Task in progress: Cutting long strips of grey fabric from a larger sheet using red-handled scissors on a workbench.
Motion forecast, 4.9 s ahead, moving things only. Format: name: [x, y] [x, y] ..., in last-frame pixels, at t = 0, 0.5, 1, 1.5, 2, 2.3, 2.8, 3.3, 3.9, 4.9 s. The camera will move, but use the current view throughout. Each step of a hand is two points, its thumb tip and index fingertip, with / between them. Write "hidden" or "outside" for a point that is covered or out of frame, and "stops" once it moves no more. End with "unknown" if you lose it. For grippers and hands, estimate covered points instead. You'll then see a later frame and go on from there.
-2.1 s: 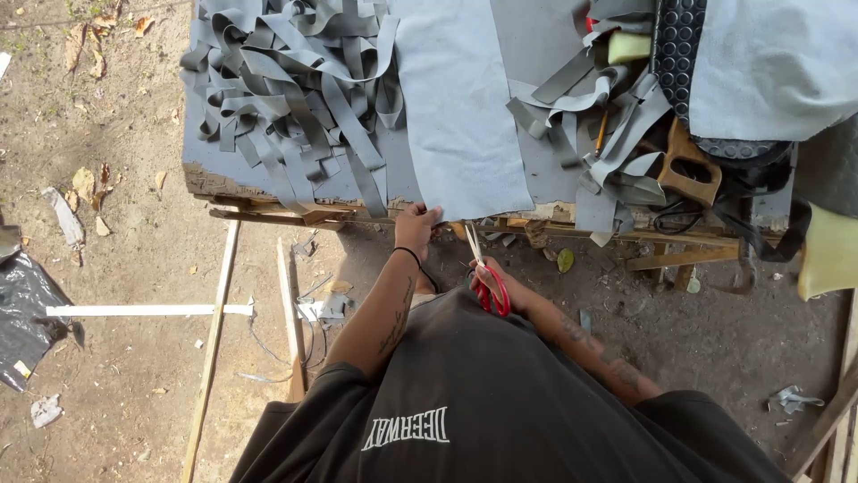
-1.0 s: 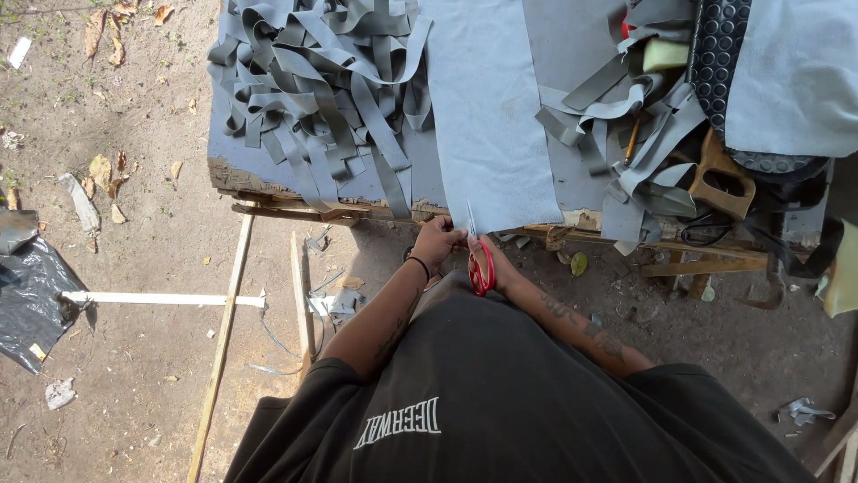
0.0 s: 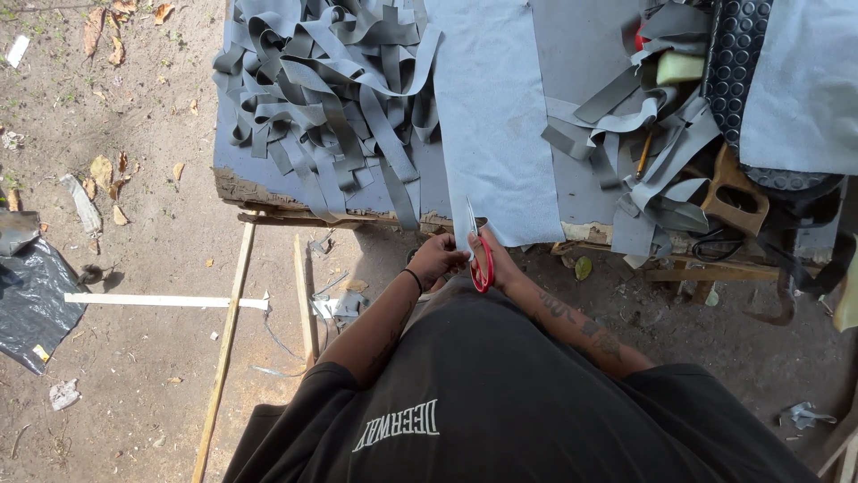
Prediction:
red-handled scissors: [479, 252] [480, 261] [477, 264] [474, 256] [472, 235] [472, 220] [472, 197] [462, 177] [465, 215] [458, 246]
long grey fabric sheet: [492, 121] [491, 126] [493, 134] [488, 132] [487, 122] [487, 113] [490, 118] [480, 120] [479, 124] [468, 156]
left hand: [471, 253]/[464, 249] [461, 219]/[456, 223] [458, 227]/[453, 230] [458, 235]/[464, 235] [457, 242]/[454, 249] [457, 250]/[451, 260] [457, 258]/[444, 265] [448, 264]/[447, 270] [430, 212]/[423, 209] [442, 233]/[439, 240]
right hand: [470, 232]/[467, 238] [472, 233]/[468, 250] [473, 231]/[460, 255] [468, 233]/[462, 243] [464, 214]/[458, 225] [464, 197]/[458, 206] [467, 174]/[461, 186] [450, 155]/[450, 168] [457, 192]/[454, 207] [449, 224]/[449, 230]

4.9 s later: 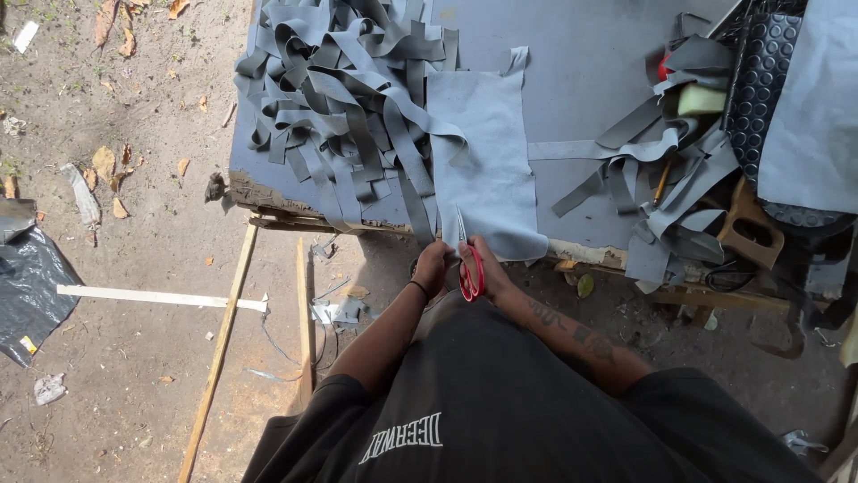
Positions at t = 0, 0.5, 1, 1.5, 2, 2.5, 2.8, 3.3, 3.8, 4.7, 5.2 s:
red-handled scissors: [468, 260] [460, 236] [453, 218] [473, 194] [485, 173] [491, 124] [487, 117] [478, 95] [485, 196] [627, 137] [652, 111]
long grey fabric sheet: [483, 172] [481, 178] [481, 190] [494, 205] [487, 239] [480, 233] [480, 227] [469, 211] [461, 149] [567, 121] [563, 137]
grey fabric strip: hidden hidden hidden [452, 225] [459, 227] [461, 219] [459, 205] [456, 197] [405, 189] hidden hidden
left hand: [451, 246]/[448, 252] [444, 263]/[436, 271] [439, 278]/[429, 284] [451, 295]/[446, 302] [456, 303]/[449, 308] [449, 298]/[451, 305] [453, 293]/[458, 301] [441, 276]/[441, 288] [409, 196]/[420, 199] [538, 177]/[543, 138] [528, 134]/[524, 118]
right hand: [461, 239]/[459, 244] [454, 211]/[450, 219] [447, 193]/[444, 201] [467, 167]/[458, 175] [482, 147]/[468, 156] [493, 101]/[479, 116] [487, 89]/[474, 104] [480, 63]/[472, 79] [455, 206]/[476, 176] [591, 146]/[605, 113] [638, 102]/[640, 96]

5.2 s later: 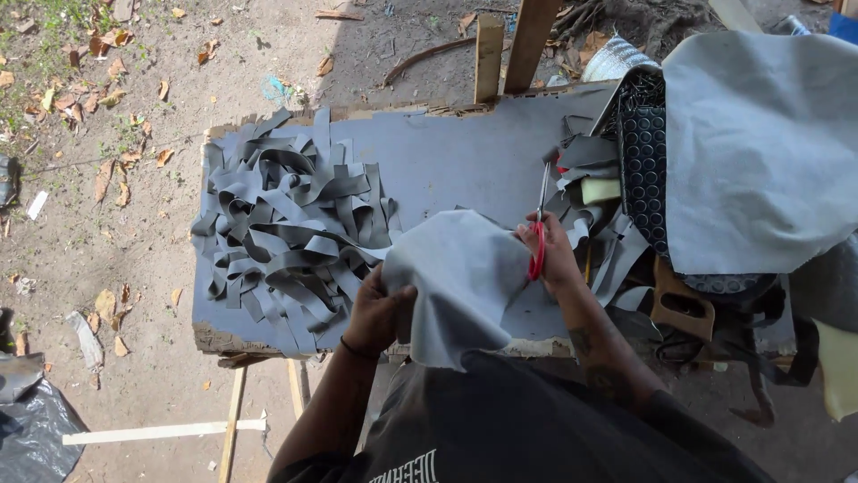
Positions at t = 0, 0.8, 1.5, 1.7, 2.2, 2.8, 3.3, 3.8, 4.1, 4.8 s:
red-handled scissors: [539, 232] [528, 291] [470, 314] [457, 310] [443, 313] [440, 314] [434, 321] [440, 305] [437, 289] [431, 268]
long grey fabric sheet: [453, 282] [447, 224] [442, 184] [442, 186] [437, 193] [434, 197] [433, 198] [434, 200] [434, 203] [433, 214]
left hand: [418, 288]/[414, 271] outside [430, 256]/[428, 255] [425, 266]/[429, 268] [425, 281]/[427, 287] [421, 290]/[419, 297] [419, 276]/[423, 285] [427, 301]/[432, 312] [426, 308]/[431, 319] [424, 333]/[426, 344]
right hand: [523, 229]/[527, 219] [515, 287]/[515, 277] [456, 302]/[451, 300] [444, 297]/[440, 294] [426, 299]/[424, 305] [424, 293]/[426, 305] [423, 299]/[424, 306] [431, 283]/[434, 285] [428, 267]/[431, 271] [421, 247]/[425, 254]

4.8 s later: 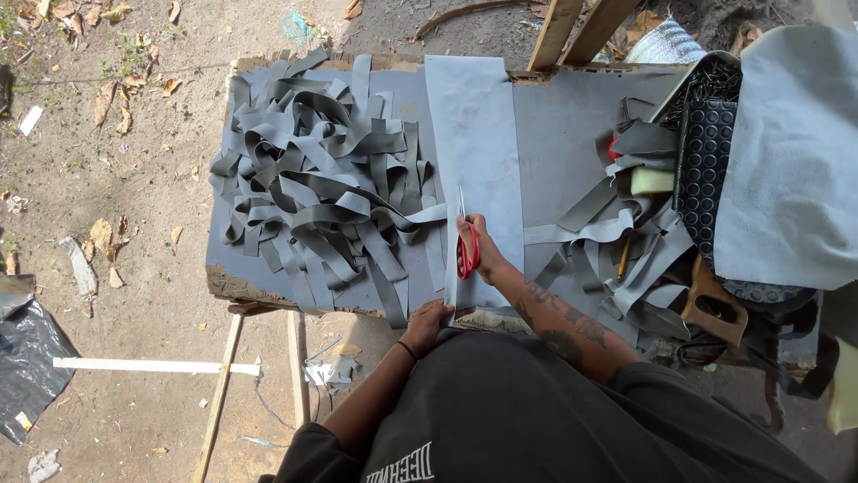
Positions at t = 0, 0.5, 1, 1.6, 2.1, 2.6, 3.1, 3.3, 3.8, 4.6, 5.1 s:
red-handled scissors: [465, 237] [464, 228] [466, 234] [466, 272] [465, 258] [459, 256] [462, 234] [464, 226] [460, 236] [471, 288] [458, 280]
long grey fabric sheet: [477, 181] [476, 185] [477, 188] [469, 188] [465, 196] [456, 204] [462, 205] [465, 197] [459, 207] [460, 233] [456, 240]
left hand: [450, 303]/[450, 314] [450, 319]/[441, 330] [440, 299]/[428, 286] [458, 223]/[462, 221] [448, 251]/[445, 260] [447, 275]/[445, 281] [450, 295]/[451, 307] [455, 301]/[458, 313] [453, 309]/[450, 313] [442, 241]/[440, 238] [433, 249]/[434, 251]
right hand: [459, 214]/[459, 223] [455, 204]/[457, 212] [458, 209]/[457, 219] [458, 248]/[456, 254] [457, 236]/[452, 244] [453, 232]/[448, 241] [459, 212]/[451, 221] [460, 202]/[453, 211] [451, 213]/[448, 222] [460, 264]/[456, 271] [445, 260]/[443, 266]

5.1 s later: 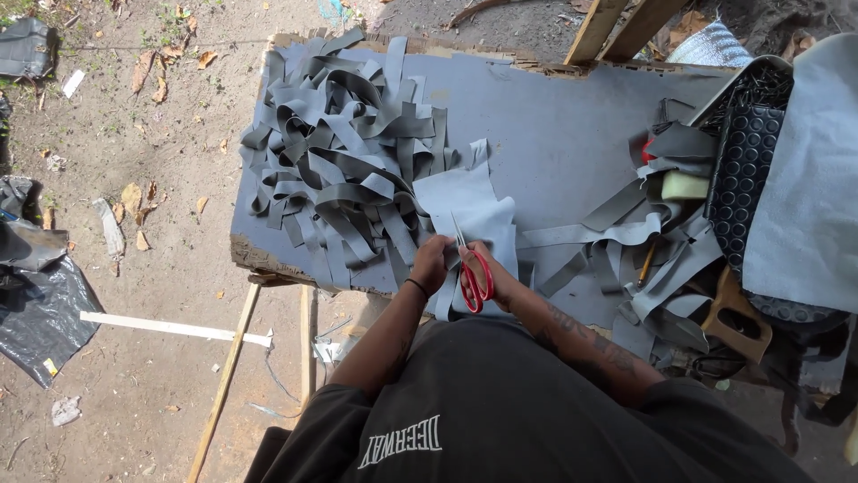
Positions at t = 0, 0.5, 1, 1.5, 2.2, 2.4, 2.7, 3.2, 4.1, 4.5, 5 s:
red-handled scissors: [471, 267] [474, 255] [475, 245] [483, 227] [503, 196] [518, 192] [528, 228] [543, 277] [530, 325] [549, 333] [542, 388]
long grey fabric sheet: [472, 228] [480, 231] [481, 239] [478, 261] [482, 268] [482, 241] [482, 241] [474, 222] [498, 169] [494, 181] [502, 205]
grey fabric strip: hidden hidden hidden [456, 234] [466, 224] [438, 234] [377, 199] [395, 207] stops
left hand: [448, 235]/[449, 238] [452, 252]/[449, 259] [452, 258]/[445, 267] [453, 268]/[457, 276] [455, 267]/[464, 268] [447, 246]/[453, 243] [355, 146]/[329, 136] [465, 137]/[459, 122] [490, 258]/[495, 226] [495, 242]/[489, 216] [473, 317]/[469, 289]
right hand: [459, 245]/[457, 252] [466, 231]/[458, 244] [470, 220]/[460, 232] [482, 201]/[469, 212] [511, 172]/[496, 180] [526, 168]/[511, 174] [532, 203]/[522, 211] [552, 255]/[542, 260] [541, 308]/[534, 310] [551, 316]/[546, 313] [538, 372]/[534, 365]

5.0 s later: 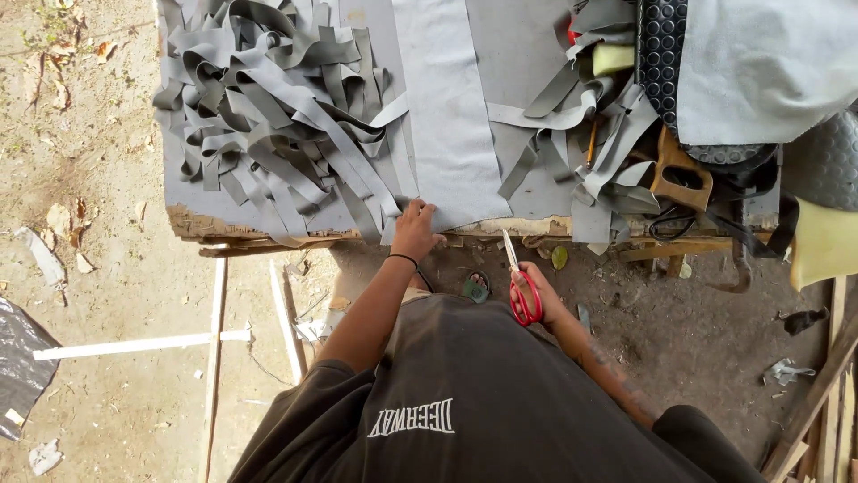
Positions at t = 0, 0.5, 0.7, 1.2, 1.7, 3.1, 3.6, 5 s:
red-handled scissors: [520, 284] [489, 287] [478, 285] [456, 278] [453, 288] [455, 228] [452, 215] [452, 255]
long grey fabric sheet: [446, 110] [451, 126] [449, 132] [445, 135] [444, 142] stops
left hand: [441, 237]/[432, 209] [426, 234]/[436, 222] [436, 236]/[438, 221] [437, 244]/[416, 227] [438, 243]/[437, 245] [439, 289]/[445, 285] [450, 292]/[451, 296] [437, 247]/[434, 243]
right hand: [513, 269]/[509, 266] [482, 271]/[476, 271] [467, 272]/[463, 272] [448, 262]/[442, 266] [443, 265]/[440, 272] [447, 206]/[444, 214] [440, 194]/[440, 204] [444, 231]/[440, 238]

